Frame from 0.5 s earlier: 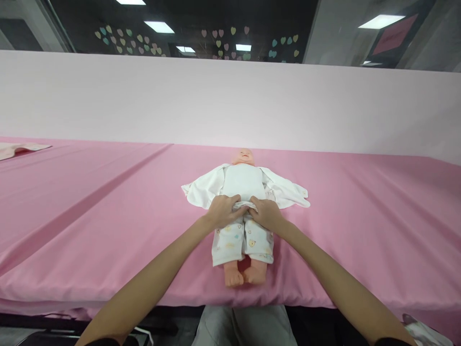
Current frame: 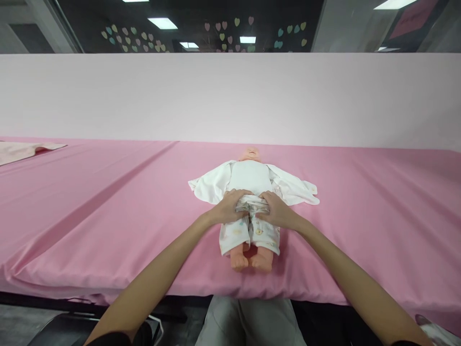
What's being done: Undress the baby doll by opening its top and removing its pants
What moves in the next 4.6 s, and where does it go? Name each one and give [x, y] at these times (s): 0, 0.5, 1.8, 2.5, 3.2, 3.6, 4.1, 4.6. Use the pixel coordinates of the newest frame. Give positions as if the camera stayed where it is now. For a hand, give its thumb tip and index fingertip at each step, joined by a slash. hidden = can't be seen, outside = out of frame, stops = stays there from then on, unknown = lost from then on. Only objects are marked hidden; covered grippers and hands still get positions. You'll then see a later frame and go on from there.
white patterned baby pants: [250, 222] [252, 212] [253, 213] [254, 208] [253, 211] [253, 209] [254, 210] [253, 213]
left hand: [248, 212]/[254, 196] [245, 200]/[250, 194] [247, 203]/[238, 200] [248, 194]/[240, 196] [247, 199]/[236, 200] [247, 199]/[236, 201] [246, 217]/[244, 203] [242, 252]/[244, 203]
right hand: [257, 214]/[259, 204] [262, 199]/[259, 198] [263, 199]/[267, 201] [262, 194]/[268, 199] [265, 197]/[272, 200] [262, 195]/[269, 200] [263, 215]/[262, 199] [263, 256]/[264, 203]

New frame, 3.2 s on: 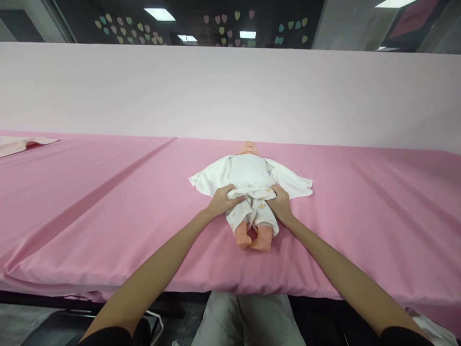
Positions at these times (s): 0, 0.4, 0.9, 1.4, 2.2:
white patterned baby pants: [252, 209] [251, 207] [253, 208] [251, 211] [253, 238]
left hand: [246, 197]/[234, 198] [245, 197]/[234, 199] [244, 215]/[242, 200] [240, 249]/[243, 201] [241, 244]/[243, 227]
right hand: [264, 195]/[270, 198] [261, 193]/[267, 198] [261, 213]/[261, 197] [261, 253]/[262, 200] [263, 248]/[261, 234]

